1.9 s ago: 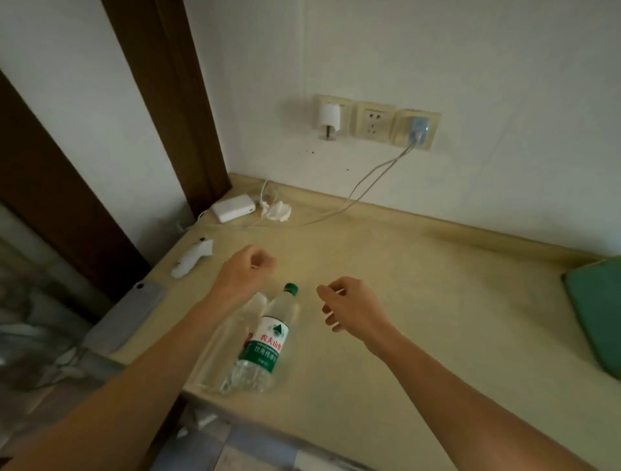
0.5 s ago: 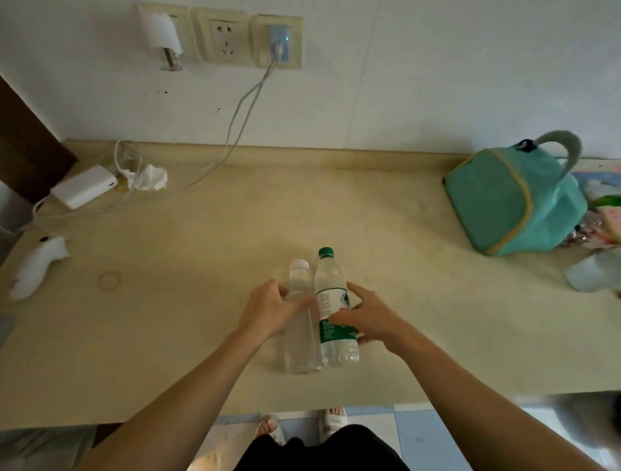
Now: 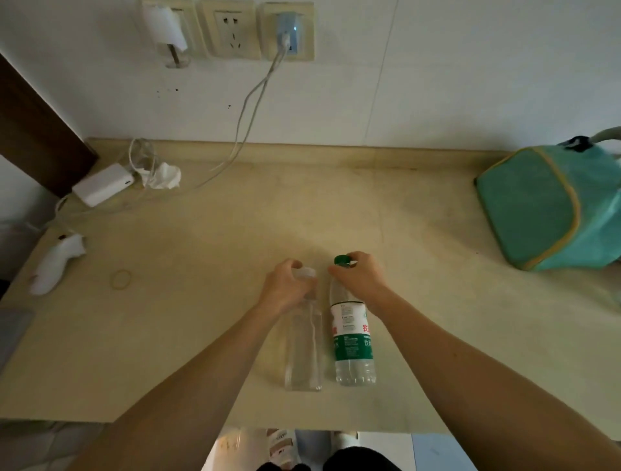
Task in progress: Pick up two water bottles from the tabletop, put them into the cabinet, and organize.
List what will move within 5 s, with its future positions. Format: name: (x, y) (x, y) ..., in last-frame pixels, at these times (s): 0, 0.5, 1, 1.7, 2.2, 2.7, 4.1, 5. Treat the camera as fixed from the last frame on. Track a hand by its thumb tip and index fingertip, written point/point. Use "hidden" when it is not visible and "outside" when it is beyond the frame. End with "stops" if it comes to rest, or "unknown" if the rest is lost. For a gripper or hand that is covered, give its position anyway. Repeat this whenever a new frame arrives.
smooth clear bottle with wide white cap: (304, 332) (299, 293) (298, 302) (298, 284) (284, 233) hidden hidden hidden
green-label water bottle: (350, 323) (358, 302) (365, 293) (363, 278) (366, 254) hidden hidden hidden
left hand: (319, 275)/(300, 263) (309, 240)/(304, 218) (312, 280)/(309, 246) (314, 314)/(292, 274) (307, 274)/(285, 236) unknown
right hand: (330, 265)/(342, 257) (346, 241)/(358, 223) (371, 264)/(379, 238) (341, 305)/(358, 274) (335, 281)/(358, 251) unknown

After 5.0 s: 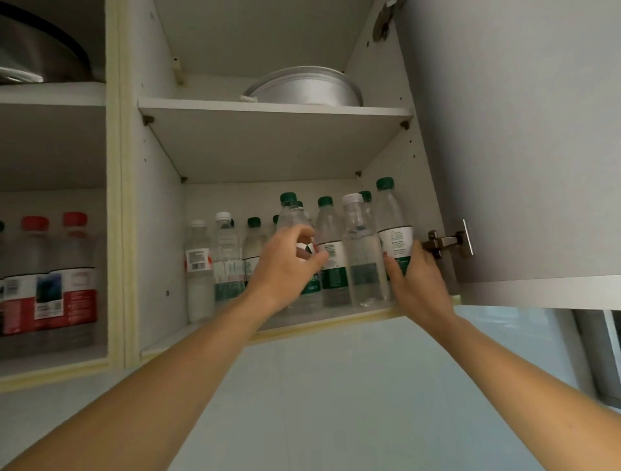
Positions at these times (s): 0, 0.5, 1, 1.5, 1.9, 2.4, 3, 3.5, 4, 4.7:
ribbed clear bottle with white cap: (227, 265) (227, 265) (231, 271) (201, 274) (194, 276) (193, 274) (193, 278) (191, 277) (190, 285) (194, 266)
white-capped bottle with red and white label: (199, 272) (199, 272) (211, 279) (216, 273) (220, 268) (212, 236) stops
green-label water bottle: (296, 251) (297, 253) (299, 253) (298, 255) (298, 255) (289, 255) (235, 267) (226, 269) stops
green-capped bottle with red and white label: hidden hidden hidden (306, 233) (306, 233) (306, 233) (306, 233) (306, 233) (306, 233) (304, 250)
left hand: (327, 249)/(317, 230) (245, 259)/(208, 206) (247, 261)/(237, 209) (220, 262)/(210, 229) (206, 260)/(197, 228) (198, 269)/(198, 223) (201, 261)/(195, 220) (197, 260)/(195, 217) (216, 250)/(198, 221) (315, 244)/(290, 221)
right hand: (387, 256)/(405, 244) (285, 277)/(315, 238) (292, 289)/(310, 244) (294, 290)/(311, 243) (295, 290)/(311, 246) (284, 291)/(299, 255) (235, 298)/(248, 273) (225, 301)/(237, 278) (248, 282)/(258, 257) (319, 192)/(322, 169)

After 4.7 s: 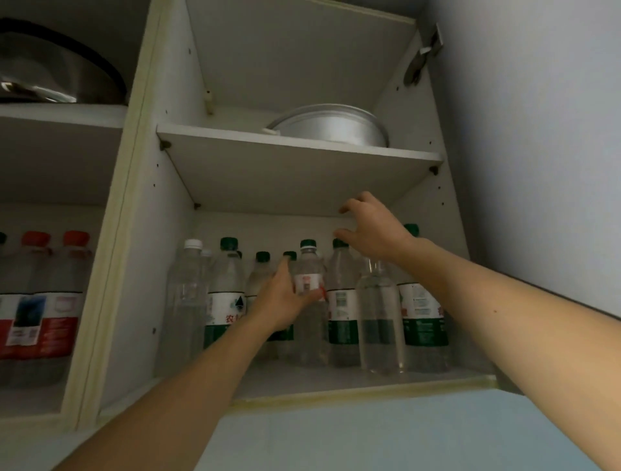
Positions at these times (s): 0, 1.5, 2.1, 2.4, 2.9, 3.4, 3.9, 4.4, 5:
smooth clear bottle with wide white cap: (379, 313) (379, 313) (379, 313) (379, 313) (379, 313) (379, 313) (379, 313) (362, 309) (343, 309)
green-label water bottle: (422, 304) (422, 304) (422, 304) (422, 304) (422, 304) (422, 304) (415, 300) (417, 296) (411, 297)
green-capped bottle with red and white label: (310, 301) (274, 305) (268, 306) (268, 307) (267, 305) (264, 303) (268, 288) stops
green-label water bottle: (343, 303) (313, 302) (299, 302) stops
left hand: (324, 289)/(300, 259) (289, 295)/(280, 244) (284, 302)/(274, 250) (284, 306)/(273, 251) (281, 305)/(270, 251) (281, 299)/(269, 257) (362, 298)/(336, 243) (389, 309)/(365, 232) (360, 309)/(347, 263)
right hand: (334, 231)/(340, 207) (297, 243)/(303, 240) (289, 245)/(295, 242) (289, 256)/(294, 246) (287, 280)/(291, 246) (286, 258)/(302, 227) (407, 272)/(420, 238) (398, 308)/(421, 253) (395, 310)/(404, 270)

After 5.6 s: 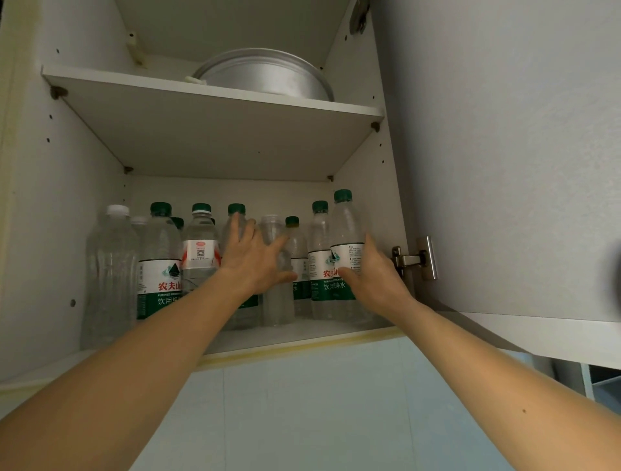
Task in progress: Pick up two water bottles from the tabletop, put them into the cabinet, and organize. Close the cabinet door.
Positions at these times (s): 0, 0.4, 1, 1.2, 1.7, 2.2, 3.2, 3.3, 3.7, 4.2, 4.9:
green-label water bottle: (322, 262) (322, 262) (322, 261) (317, 261) (309, 263) (309, 264) (311, 261) (311, 261) (311, 261) (311, 261) hidden
gray cabinet door: (509, 175) (509, 175) (509, 175) (509, 175) (509, 175) (509, 175) (509, 175) (509, 175) outside hidden hidden
left hand: (300, 273)/(287, 227) (313, 215)/(306, 194) (320, 209)/(321, 201) (319, 206)/(318, 204) (311, 207)/(302, 207) (314, 293)/(316, 221) (522, 161)/(478, 133) outside/(564, 96) outside unknown
right hand: (340, 270)/(353, 239) (341, 269)/(352, 237) (343, 269)/(355, 237) (341, 269)/(351, 239) (337, 274)/(347, 250) (333, 275)/(345, 254) outside outside unknown

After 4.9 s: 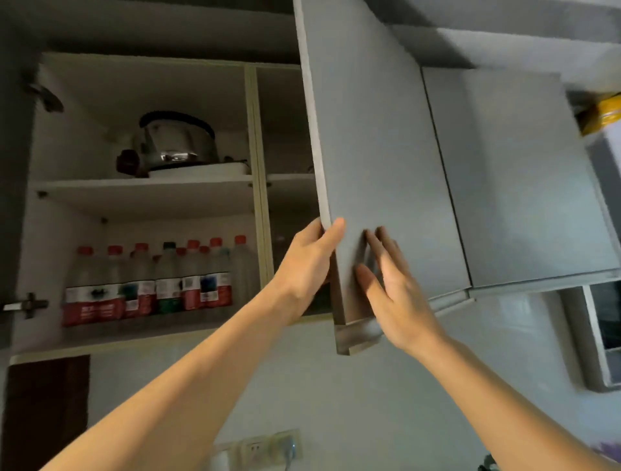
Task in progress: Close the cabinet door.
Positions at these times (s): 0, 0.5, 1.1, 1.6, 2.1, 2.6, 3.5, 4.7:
gray cabinet door: (383, 170) (366, 194) (365, 211) (357, 212) stops
gray cabinet door: (14, 194) (14, 194) (14, 194) (14, 194) (14, 194) outside (72, 197) (148, 200)
left hand: (344, 220)/(352, 217) (295, 255)/(267, 219) (288, 268)/(263, 232) (258, 250)/(238, 222) outside unknown
right hand: (358, 265)/(367, 228) (321, 297)/(331, 256) (317, 302)/(323, 271) (279, 294)/(287, 261) outside outside (47, 278)/(89, 202) (255, 287)/(260, 258)

